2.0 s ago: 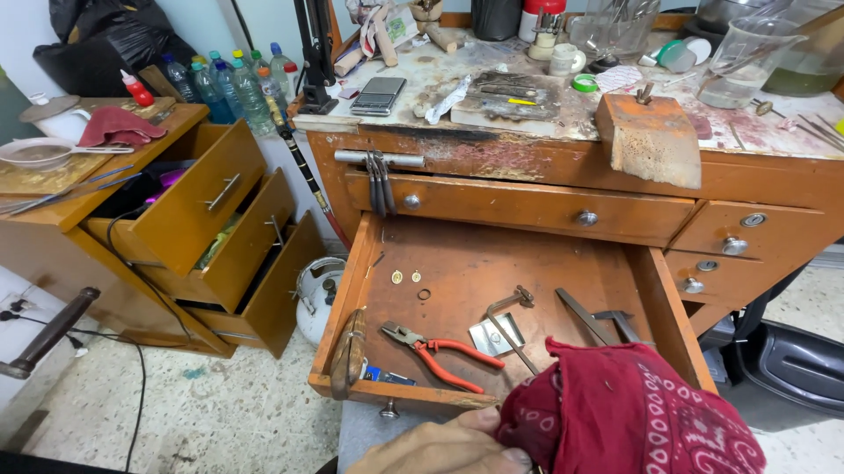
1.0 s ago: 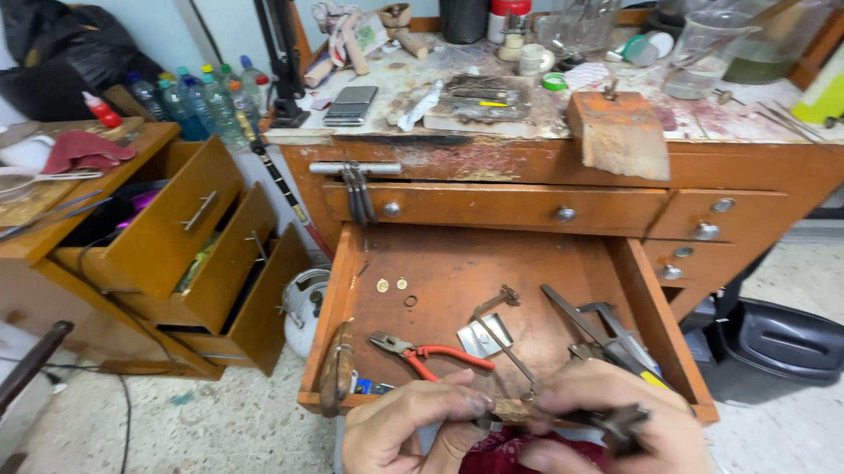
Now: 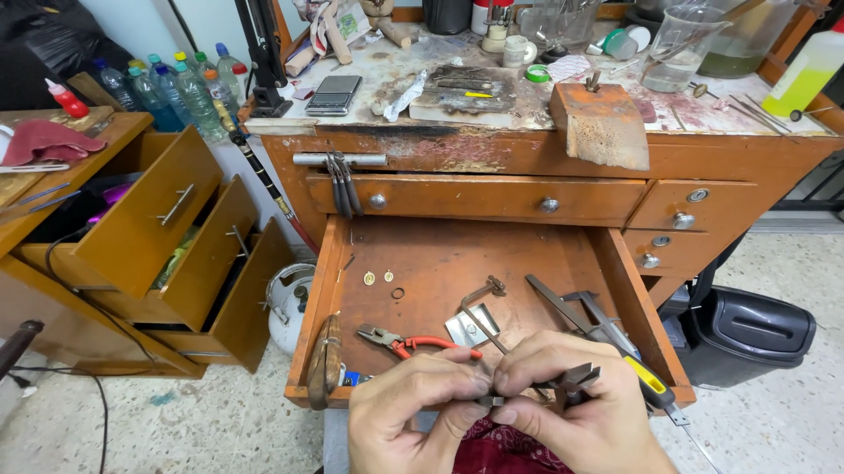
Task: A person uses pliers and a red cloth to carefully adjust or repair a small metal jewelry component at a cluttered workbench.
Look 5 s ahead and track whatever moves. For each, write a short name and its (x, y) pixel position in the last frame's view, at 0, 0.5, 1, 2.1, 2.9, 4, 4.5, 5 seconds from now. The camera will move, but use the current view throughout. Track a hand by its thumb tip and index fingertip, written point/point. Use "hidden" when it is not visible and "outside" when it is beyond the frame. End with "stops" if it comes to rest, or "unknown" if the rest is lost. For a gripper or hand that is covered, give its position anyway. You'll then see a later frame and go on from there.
small metal ring: (492, 400) (493, 409) (494, 413) (475, 437) hidden hidden hidden hidden
dark-handled steel pliers: (570, 386) (570, 384) (583, 431) (563, 449) hidden (522, 456) (527, 458) (532, 462)
left hand: (484, 397)/(480, 389) (491, 422)/(472, 379) (484, 401)/(486, 397) (471, 423)/(476, 415) (426, 468)/(461, 442) (467, 439)/(502, 445) (470, 444)/(508, 445) (471, 440)/(518, 456)
right hand: (491, 413)/(502, 393) (497, 413)/(504, 397) (489, 403)/(502, 404) (475, 442)/(486, 435) (494, 445)/(475, 408) (498, 444)/(480, 411) (503, 427)/(492, 397) (501, 438)/(496, 426)

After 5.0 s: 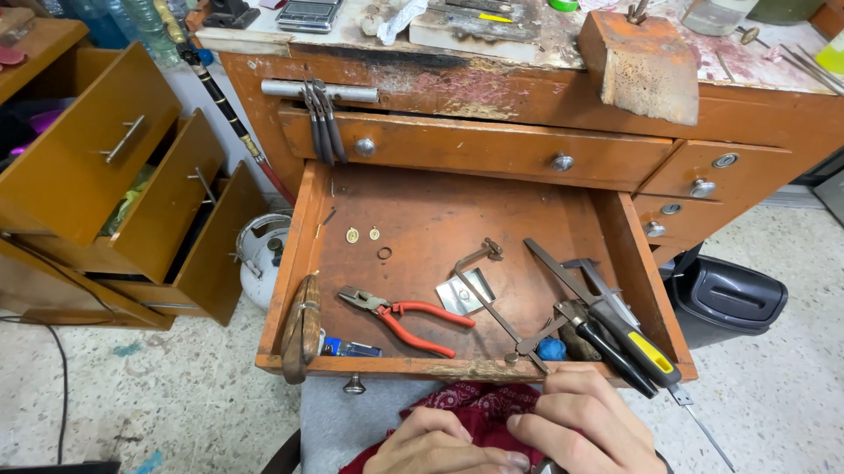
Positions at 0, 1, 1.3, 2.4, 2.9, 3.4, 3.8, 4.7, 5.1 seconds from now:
dark-handled steel pliers: (547, 467) (540, 468) outside hidden hidden (619, 418) (618, 413) (588, 464) (601, 466)
left hand: (476, 439)/(526, 455) (497, 456)/(516, 459) (491, 454)/(517, 461) outside/(510, 468) (461, 467)/(498, 457) (471, 418)/(492, 423) (487, 460)/outside (515, 457)/outside (521, 458)/(531, 465)
right hand: (514, 442)/(503, 421) (539, 428)/(517, 407) (554, 439)/(527, 415) (546, 441)/(513, 413) (550, 453)/(514, 419) (570, 450)/(524, 427) (578, 448)/(526, 431) (544, 469)/(512, 460) (549, 466)/(537, 464)

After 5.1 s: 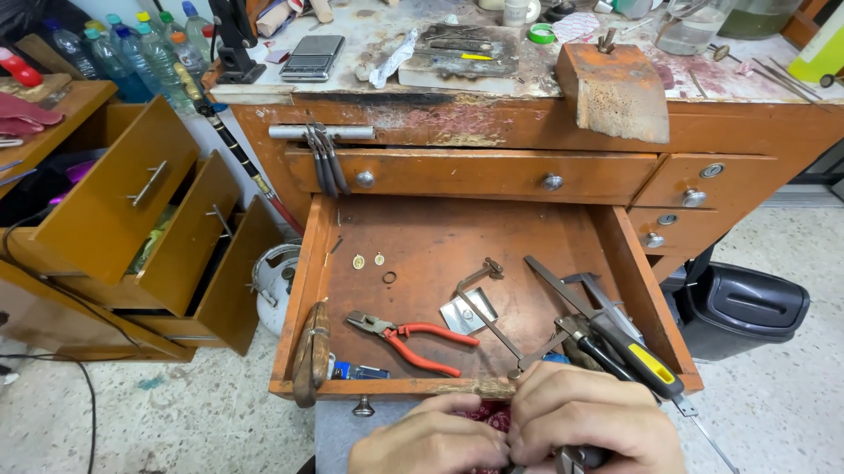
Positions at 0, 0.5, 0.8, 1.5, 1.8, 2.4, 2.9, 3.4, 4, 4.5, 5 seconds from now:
small metal ring: hidden (495, 470) (496, 465) (475, 437) (475, 439) (462, 438) (472, 423) (497, 342) (481, 315) (327, 273) (389, 406)
dark-handled steel pliers: (574, 459) (561, 464) (557, 452) (533, 409) (537, 409) (570, 407) (548, 408) (565, 331) (549, 316) (588, 328) (581, 359)
left hand: (499, 455)/(513, 464) (487, 454)/(493, 460) (483, 432)/(496, 455) (481, 423)/(468, 430) (478, 413)/(464, 423) (454, 405)/(451, 417) (462, 396)/(474, 395) (493, 343)/(489, 335) (470, 307)/(473, 300) (326, 274)/(327, 269) (395, 399)/(398, 401)
right hand: (522, 460)/(518, 462) (517, 468)/(504, 463) (505, 468)/(508, 461) (469, 436)/(497, 436) (468, 450)/(488, 416) (485, 437)/(504, 417) (465, 426)/(487, 420) (494, 344)/(508, 332) (480, 324)/(498, 317) (532, 350)/(530, 341) (469, 456)/(477, 460)

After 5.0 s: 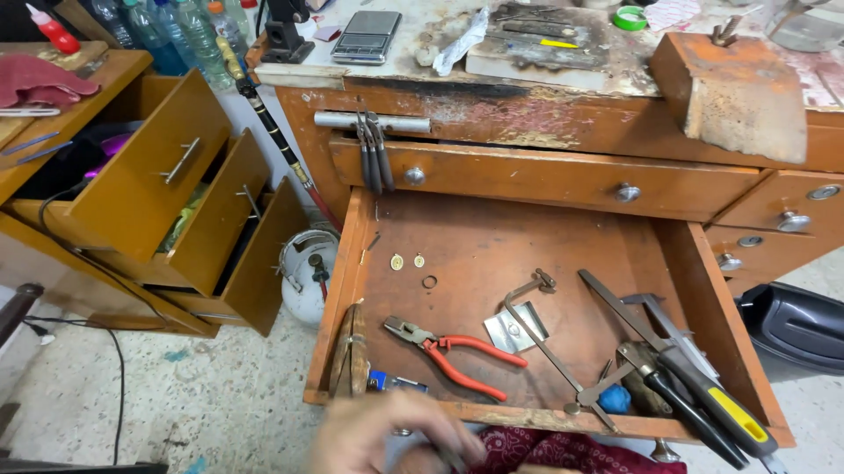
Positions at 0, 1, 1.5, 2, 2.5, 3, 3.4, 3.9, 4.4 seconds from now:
red patterned bandana cloth: (567, 453) outside outside (569, 468) (575, 460) (591, 462) outside outside (577, 459)
small metal ring: (448, 457) outside outside outside outside outside outside outside outside
dark-handled steel pliers: (684, 427) outside outside outside outside outside outside outside outside
left hand: (457, 453)/(456, 448) outside outside outside outside outside outside outside outside
right hand: outside outside outside outside outside outside outside outside outside/(645, 456)

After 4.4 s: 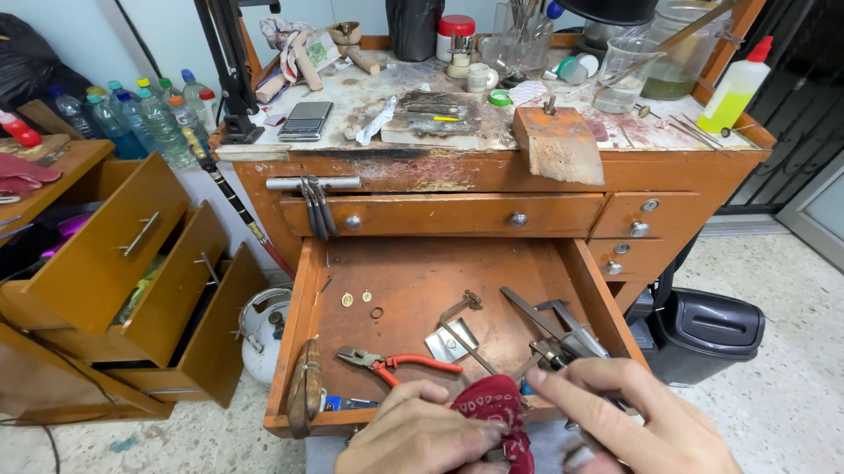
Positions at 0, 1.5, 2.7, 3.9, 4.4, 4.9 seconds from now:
red patterned bandana cloth: (497, 413) (482, 417) (482, 433) (512, 444) (504, 441) (503, 453)
small metal ring: (496, 454) (501, 470) outside outside hidden hidden
dark-handled steel pliers: (587, 448) (558, 448) (554, 461) (563, 456) (545, 465) (520, 468)
left hand: (509, 454)/(503, 436) (496, 432)/(497, 442) outside/(503, 457) outside/(483, 471) outside/(488, 469) outside
right hand: (562, 435)/(529, 384) (559, 461)/(533, 364) (560, 404)/(542, 390) (575, 403)/(539, 376) (547, 370)/(587, 410) (529, 382)/(585, 415)

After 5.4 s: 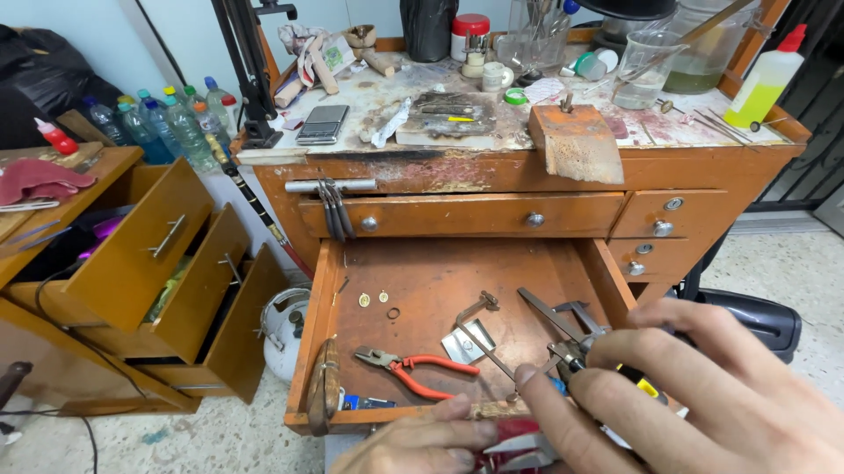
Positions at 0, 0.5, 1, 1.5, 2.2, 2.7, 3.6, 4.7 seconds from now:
red patterned bandana cloth: (517, 441) (506, 447) (502, 454) (519, 457) (527, 433) (511, 418) hidden (439, 443)
small metal ring: hidden hidden hidden hidden hidden (465, 427) (492, 429) (473, 444)
dark-handled steel pliers: (538, 450) (526, 448) (522, 452) (532, 449) (555, 430) (585, 405) (563, 421) (542, 425)
left hand: outside (476, 471)/(481, 443) (470, 454)/(491, 446) (500, 466)/(496, 456) (498, 447)/(498, 421) (470, 445)/(468, 415) (497, 435)/(488, 417) (464, 414)/(472, 423)
right hand: (555, 386)/(528, 377) (531, 366)/(584, 412) (543, 394)/(547, 397) (541, 388)/(548, 386) (524, 430)/(501, 419) (537, 414)/(535, 405) (521, 414)/(511, 433) (489, 450)/(496, 446)

